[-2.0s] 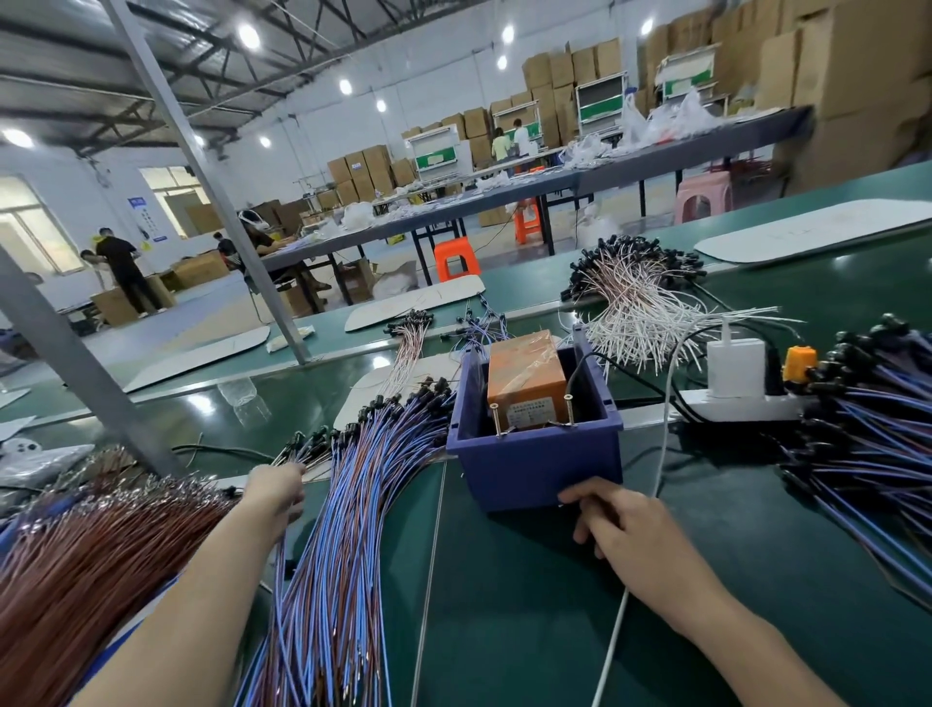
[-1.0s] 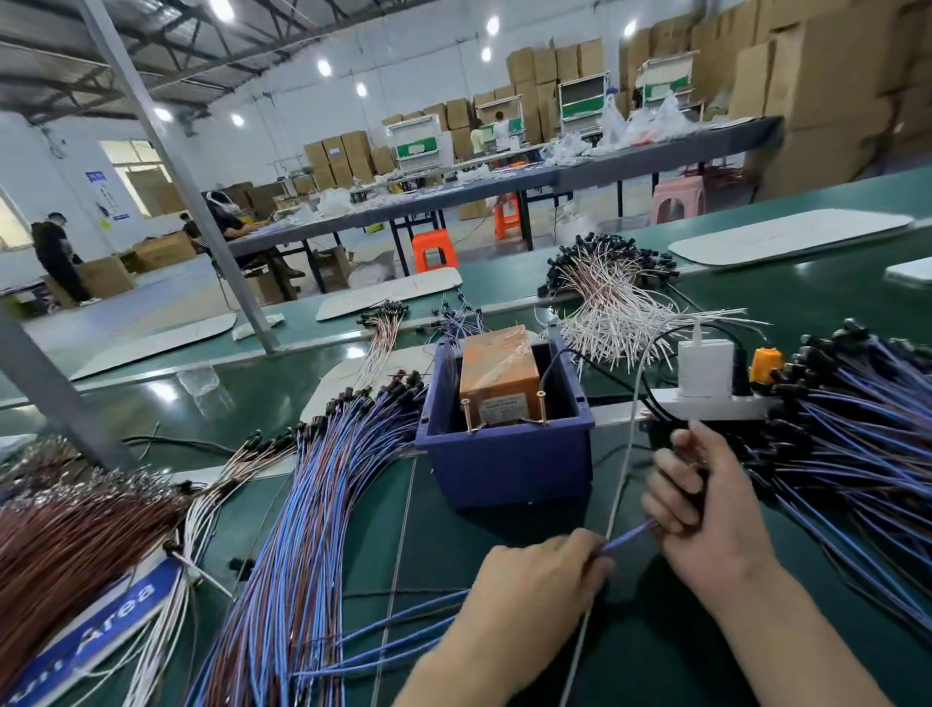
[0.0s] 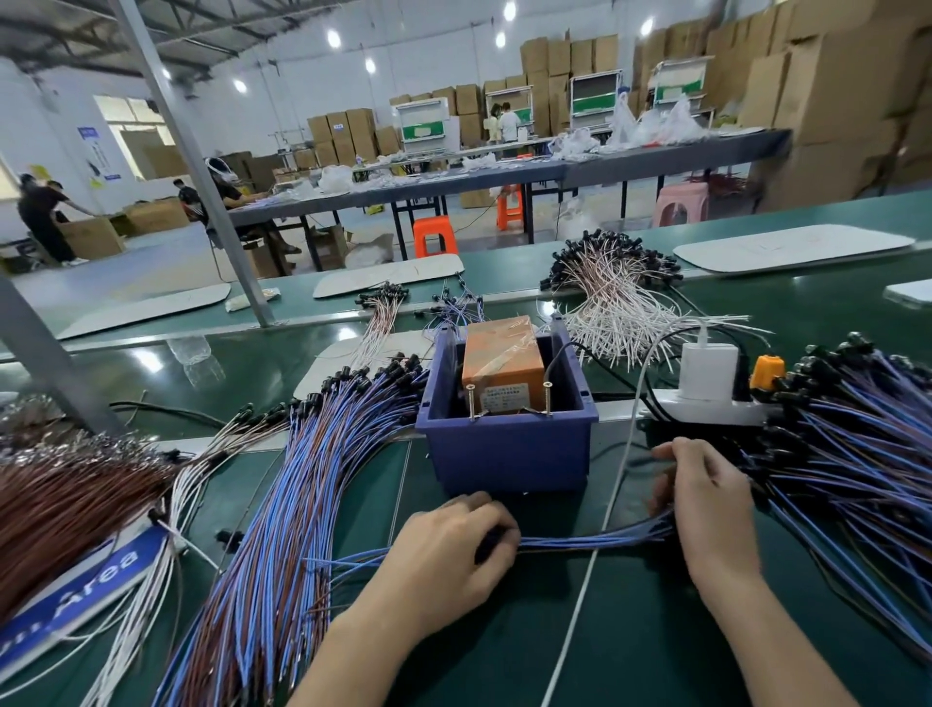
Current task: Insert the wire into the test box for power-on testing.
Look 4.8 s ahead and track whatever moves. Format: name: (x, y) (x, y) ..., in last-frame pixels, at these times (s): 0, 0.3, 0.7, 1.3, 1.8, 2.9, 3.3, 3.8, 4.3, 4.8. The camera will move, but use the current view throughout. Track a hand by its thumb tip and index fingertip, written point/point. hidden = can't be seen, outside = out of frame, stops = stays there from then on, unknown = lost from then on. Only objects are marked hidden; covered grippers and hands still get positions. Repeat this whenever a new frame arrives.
blue and brown wire with black lamp socket: (561, 541) (559, 520) (556, 501) (552, 489) (565, 545) (581, 632) (553, 655) (521, 636) (534, 597) (528, 596)
blue and brown wire with black lamp socket: (546, 544) (521, 549) stops
blue and brown wire with black lamp socket: (546, 547) (521, 553) stops
left hand: (519, 532)/(515, 530) (507, 504)/(503, 510) (534, 514)/(517, 493) (499, 480)/(493, 474) (522, 489)/(552, 496) (555, 527)/(586, 519) (510, 484)/(528, 468) (480, 465)/(501, 456) (454, 441)/(455, 440) (454, 437)/(457, 427)
right hand: (677, 443)/(648, 458) (683, 442)/(659, 469) (731, 426)/(699, 435) (772, 419)/(771, 427) (656, 414)/(626, 432) (562, 459)/(535, 451) (559, 461)/(537, 455) (540, 484)/(518, 455) (574, 435)/(569, 431) (571, 436)/(571, 426)

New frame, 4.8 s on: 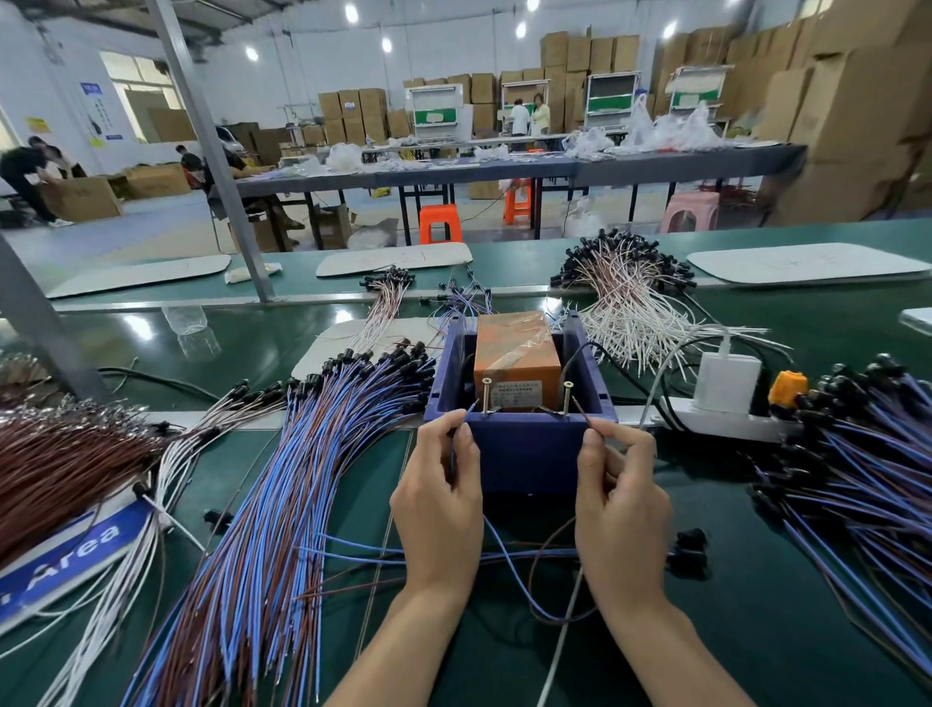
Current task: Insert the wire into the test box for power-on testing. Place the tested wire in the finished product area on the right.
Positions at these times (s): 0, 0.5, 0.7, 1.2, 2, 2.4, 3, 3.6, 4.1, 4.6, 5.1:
blue and brown wire with black lamp socket: (536, 608) (538, 612) (538, 611) (538, 612) (529, 618) (592, 633) outside outside hidden hidden hidden
left hand: (466, 434)/(469, 423) (468, 432)/(471, 421) (471, 436)/(471, 420) (473, 436)/(470, 422) (419, 455)/(402, 426) (561, 457)/(556, 431) (929, 20)/outside (904, 287)/(926, 306) (888, 467)/(848, 499) (475, 534)/(474, 523) (472, 525)/(473, 529)
right hand: (590, 442)/(590, 432) (587, 445)/(587, 435) (584, 447)/(586, 440) (586, 445)/(587, 437) (629, 455)/(603, 449) (693, 398)/(663, 399) (927, 185)/(816, 161) outside outside (564, 501)/(544, 478) (521, 537)/(514, 524)

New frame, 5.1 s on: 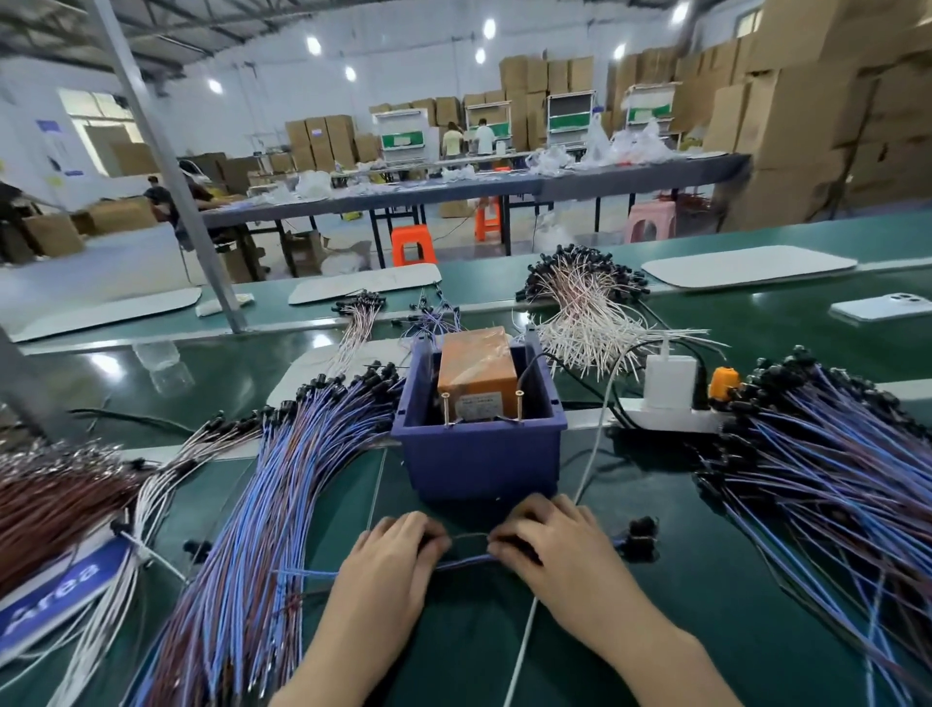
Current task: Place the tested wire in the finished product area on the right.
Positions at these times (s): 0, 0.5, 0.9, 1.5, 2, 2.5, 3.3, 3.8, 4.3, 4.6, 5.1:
blue and brown wire with black lamp socket: (469, 554) (477, 538) (474, 507) (473, 495) (494, 526) (496, 529) (518, 522) (484, 514) (519, 550) (547, 594) (557, 618)
left hand: (441, 532)/(443, 536) (467, 564)/(461, 563) (424, 525)/(441, 533) (453, 540)/(446, 498) (436, 525)/(454, 534) (446, 534)/(465, 537) (500, 566)/(510, 548) (391, 509)/(421, 486) (515, 541)/(518, 556) (478, 506)/(488, 484) (477, 482)/(481, 484)
right hand: (487, 539)/(483, 528) (502, 527)/(493, 523) (524, 508)/(520, 499) (531, 505)/(525, 495) (600, 473)/(592, 483) (553, 532)/(525, 497) (571, 505)/(538, 509) (608, 476)/(615, 536) (491, 480)/(461, 478) (500, 486)/(483, 473) (492, 487)/(480, 481)

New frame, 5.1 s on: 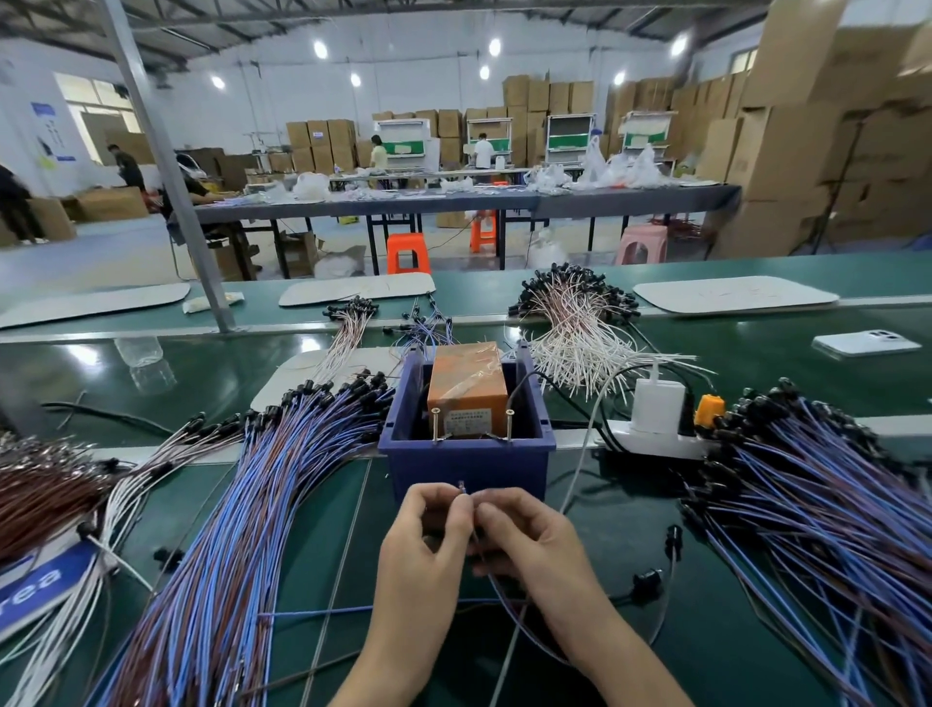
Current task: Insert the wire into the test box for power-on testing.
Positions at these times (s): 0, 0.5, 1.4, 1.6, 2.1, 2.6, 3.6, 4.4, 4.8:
blue and brown wire with black lamp socket: (539, 644) (548, 643) (515, 651) (509, 639) (529, 646) (476, 615) (468, 579) (465, 586) (464, 585)
left hand: (464, 499)/(467, 501) (439, 502)/(442, 509) (467, 524)/(468, 518) (472, 526)/(473, 519) (471, 520)/(474, 524) (453, 511)/(457, 511) (426, 449)/(425, 439) (425, 454)/(425, 444) (413, 451)/(415, 440)
right hand: (479, 505)/(467, 498) (652, 537)/(646, 501) (567, 468)/(498, 486) (508, 492)/(481, 471) (474, 518)/(461, 514) (549, 481)/(533, 475) (521, 449)/(522, 440) (520, 451)/(515, 459) (521, 454)/(520, 448)

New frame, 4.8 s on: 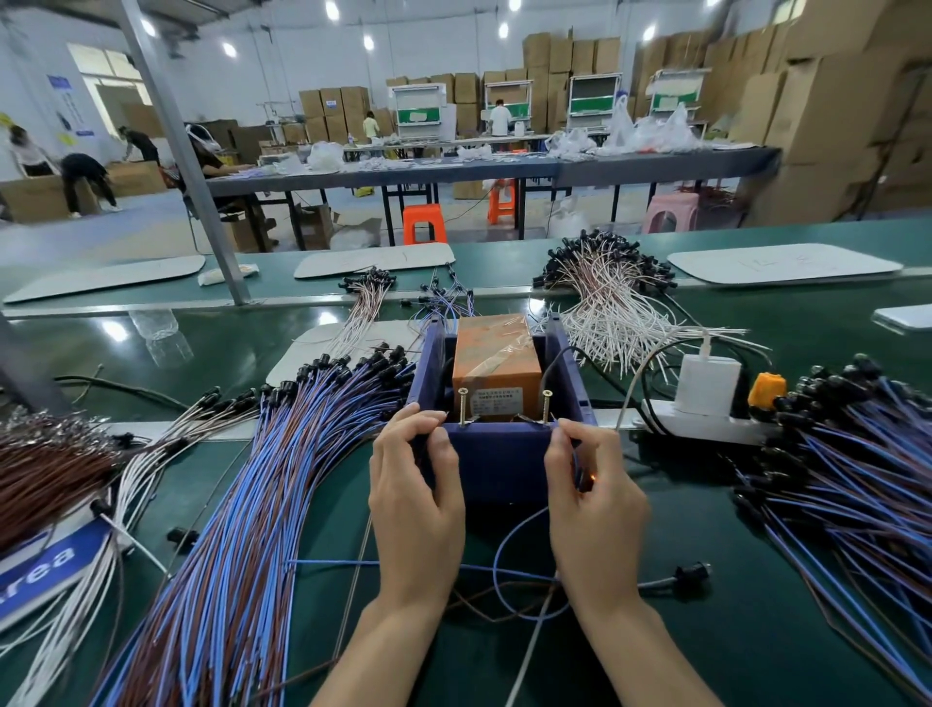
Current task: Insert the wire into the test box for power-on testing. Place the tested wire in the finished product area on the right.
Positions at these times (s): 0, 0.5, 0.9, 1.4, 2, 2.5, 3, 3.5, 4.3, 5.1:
blue and brown wire with black lamp socket: (497, 583) (510, 598) (765, 680) hidden outside hidden hidden hidden hidden hidden
blue and brown wire with black lamp socket: (478, 570) (478, 570) (478, 570) (478, 570) (478, 570) (478, 570) (490, 573) (501, 563) (566, 550) (573, 703)
left hand: (439, 433)/(441, 420) (428, 464)/(425, 447) (805, 454)/(801, 467) unknown
right hand: (560, 438)/(558, 431) (593, 451)/(570, 438) (901, 171)/(767, 171) unknown

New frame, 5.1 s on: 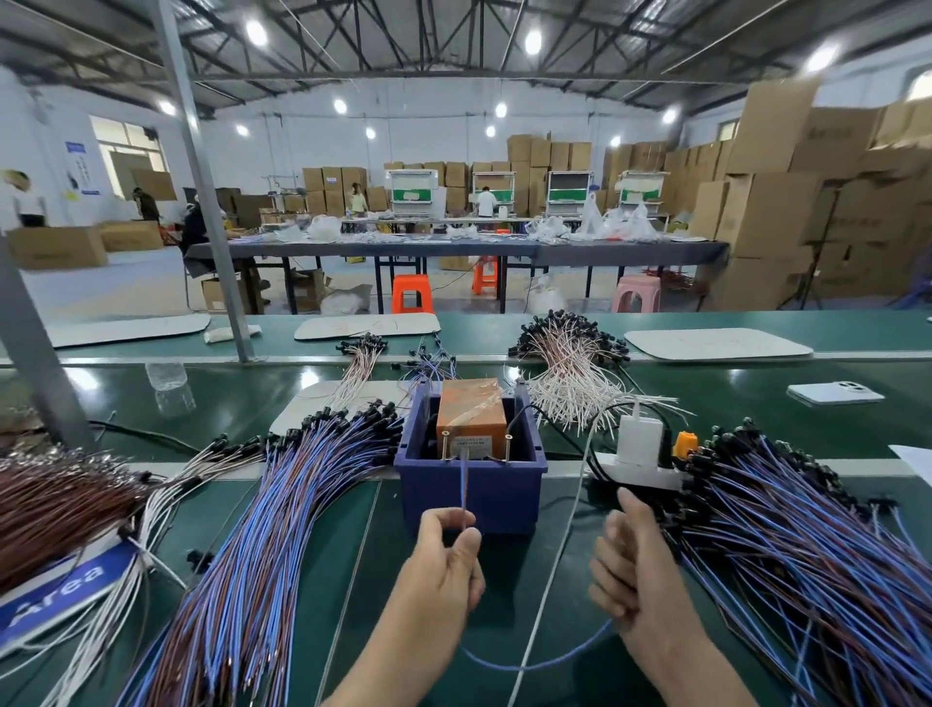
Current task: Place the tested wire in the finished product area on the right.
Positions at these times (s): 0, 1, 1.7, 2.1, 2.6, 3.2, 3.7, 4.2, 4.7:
blue and brown wire with black lamp socket: (517, 666) (489, 600) (468, 590) (468, 589) (467, 599) stops
left hand: (467, 526)/(475, 527) (441, 506)/(452, 510) (397, 477)/(407, 484) (418, 479)/(422, 488) (424, 481)/(425, 493) stops
right hand: (619, 491)/(610, 543) (546, 482)/(529, 465) (522, 479)/(518, 477) (528, 485)/(529, 488) (528, 488)/(519, 484) (525, 487)/(516, 479) (523, 485)/(517, 476) stops

